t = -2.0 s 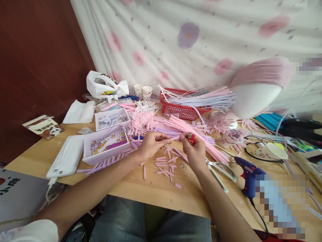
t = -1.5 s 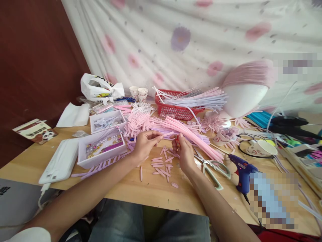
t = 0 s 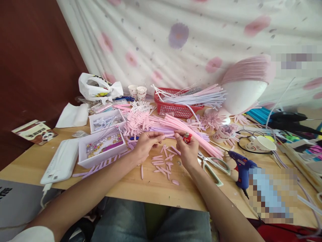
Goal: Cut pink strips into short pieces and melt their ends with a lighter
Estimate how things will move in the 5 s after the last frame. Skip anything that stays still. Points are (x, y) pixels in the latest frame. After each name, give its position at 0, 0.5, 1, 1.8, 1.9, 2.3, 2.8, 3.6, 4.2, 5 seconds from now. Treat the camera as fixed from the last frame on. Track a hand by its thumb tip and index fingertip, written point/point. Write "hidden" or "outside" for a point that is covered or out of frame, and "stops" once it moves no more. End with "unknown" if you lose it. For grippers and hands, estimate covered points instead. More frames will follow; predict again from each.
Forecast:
red lighter: (187, 138) (188, 139) (187, 139) (177, 143) (177, 144) (177, 144) (186, 139) (186, 139) (179, 144) (187, 140)
right hand: (176, 134)/(175, 135) (178, 132)/(176, 139) (176, 134)/(175, 139) (177, 136)/(174, 147) (177, 138)/(174, 147) (178, 138)/(175, 147) (177, 135)/(175, 135) (178, 133)/(178, 141) (179, 137)/(176, 147) (177, 135)/(176, 139)

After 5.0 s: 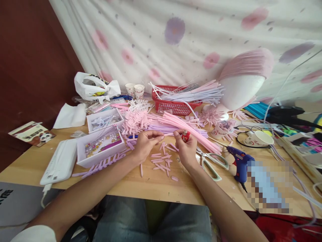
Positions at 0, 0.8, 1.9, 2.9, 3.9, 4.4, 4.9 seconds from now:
red lighter: (185, 136) (184, 135) (183, 137) (179, 139) (175, 142) stops
right hand: (175, 132)/(175, 136) (174, 132)/(176, 138) (173, 132)/(175, 142) (168, 134)/(167, 143) (176, 133)/(173, 144) (174, 137)/(172, 145) (175, 134)/(173, 146)

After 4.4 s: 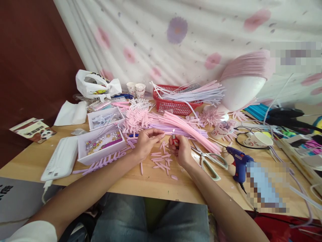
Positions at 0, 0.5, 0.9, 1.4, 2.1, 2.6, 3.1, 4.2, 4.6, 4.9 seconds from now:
red lighter: (175, 141) (175, 141) (185, 138) (183, 138) (183, 136) (178, 141) (179, 140) (183, 135) (181, 135) (178, 137)
short pink strip: (167, 133) (168, 135) (168, 134) (168, 135) (168, 135) (167, 134) (169, 134) (152, 127) hidden hidden
left hand: (167, 135)/(164, 134) (167, 138)/(165, 136) (168, 136)/(165, 135) (168, 135)/(165, 134) (168, 134)/(166, 135) (167, 134)/(165, 133) (168, 136)/(165, 135) (153, 126)/(155, 130) (155, 134)/(154, 137) (151, 134)/(152, 136)
right hand: (174, 136)/(172, 145) (176, 133)/(173, 145) (174, 133)/(173, 135) (173, 133)/(173, 136) (173, 132)/(174, 141) (178, 134)/(174, 145) (181, 132)/(175, 144) (172, 133)/(176, 140) (172, 134)/(175, 140) (169, 139)/(172, 144)

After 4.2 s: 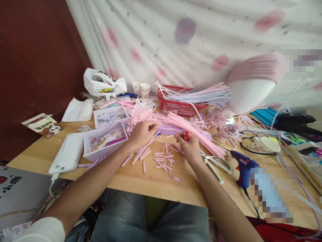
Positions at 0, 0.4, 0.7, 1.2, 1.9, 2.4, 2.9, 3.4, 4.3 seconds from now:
pink strip: hidden hidden hidden hidden (160, 124) (168, 144) stops
left hand: (157, 126)/(158, 129) (158, 134)/(157, 137) (154, 133)/(155, 135) (153, 131)/(150, 133) (159, 127)/(158, 130) (174, 142)/(169, 147) (175, 142)/(170, 147) (174, 144)/(170, 146) (174, 145)/(169, 148)
right hand: (176, 134)/(179, 140) (175, 135)/(178, 141) (172, 139)/(175, 145) (175, 135)/(177, 142) (177, 132)/(179, 137) (175, 133)/(177, 140) (175, 133)/(176, 140) (173, 136)/(174, 141) (171, 137)/(174, 144)

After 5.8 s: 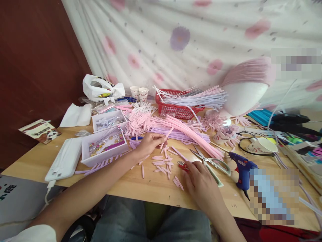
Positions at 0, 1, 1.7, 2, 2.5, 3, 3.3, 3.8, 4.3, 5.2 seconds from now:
red lighter: (184, 167) (181, 171) (181, 171) (181, 171) (181, 171) (181, 171) (181, 171) (181, 171) (185, 171) (183, 138)
white-handled scissors: (210, 163) (202, 161) (178, 158) (175, 157) (176, 157) (176, 155) (188, 156) (203, 160) (206, 162) (206, 162)
pink strip: (168, 136) (168, 135) (172, 139) (174, 140) (174, 141) (167, 145) (162, 144) hidden hidden hidden
left hand: (170, 139)/(168, 142) (171, 138)/(168, 142) (170, 145)/(171, 147) (174, 147)/(171, 150) (172, 147)/(170, 150) (170, 147)/(170, 149) (162, 144)/(163, 147) (158, 128)/(153, 130) (154, 127)/(153, 128) (170, 140)/(167, 139)
right hand: (186, 169)/(185, 164) (195, 170)/(195, 149) (169, 164)/(173, 152) (166, 162)/(167, 151) (172, 157)/(167, 152) (172, 156)/(169, 158) (184, 156)/(183, 154) (205, 161)/(195, 154) (189, 173)/(182, 169) (173, 133)/(172, 137)

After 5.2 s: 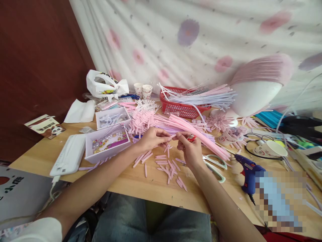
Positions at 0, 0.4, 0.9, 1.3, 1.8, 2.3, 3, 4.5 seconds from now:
red lighter: (191, 139) (192, 138) (182, 139) (183, 141) (182, 142) (191, 137) (193, 137) (183, 143)
short pink strip: (172, 136) (173, 135) (171, 132) (174, 134) (174, 136) (174, 134) (168, 136) (165, 133)
left hand: (174, 140)/(172, 138) (174, 134)/(169, 138) (174, 134)/(168, 137) (176, 137)/(170, 139) (172, 138)/(170, 139) (172, 137)/(170, 139) (175, 136)/(168, 140) (172, 135)/(167, 134)
right hand: (178, 133)/(176, 137) (178, 132)/(177, 138) (183, 129)/(176, 140) (182, 135)/(179, 143) (181, 135)/(182, 145) (179, 133)/(179, 133) (182, 131)/(182, 139) (183, 135)/(180, 145)

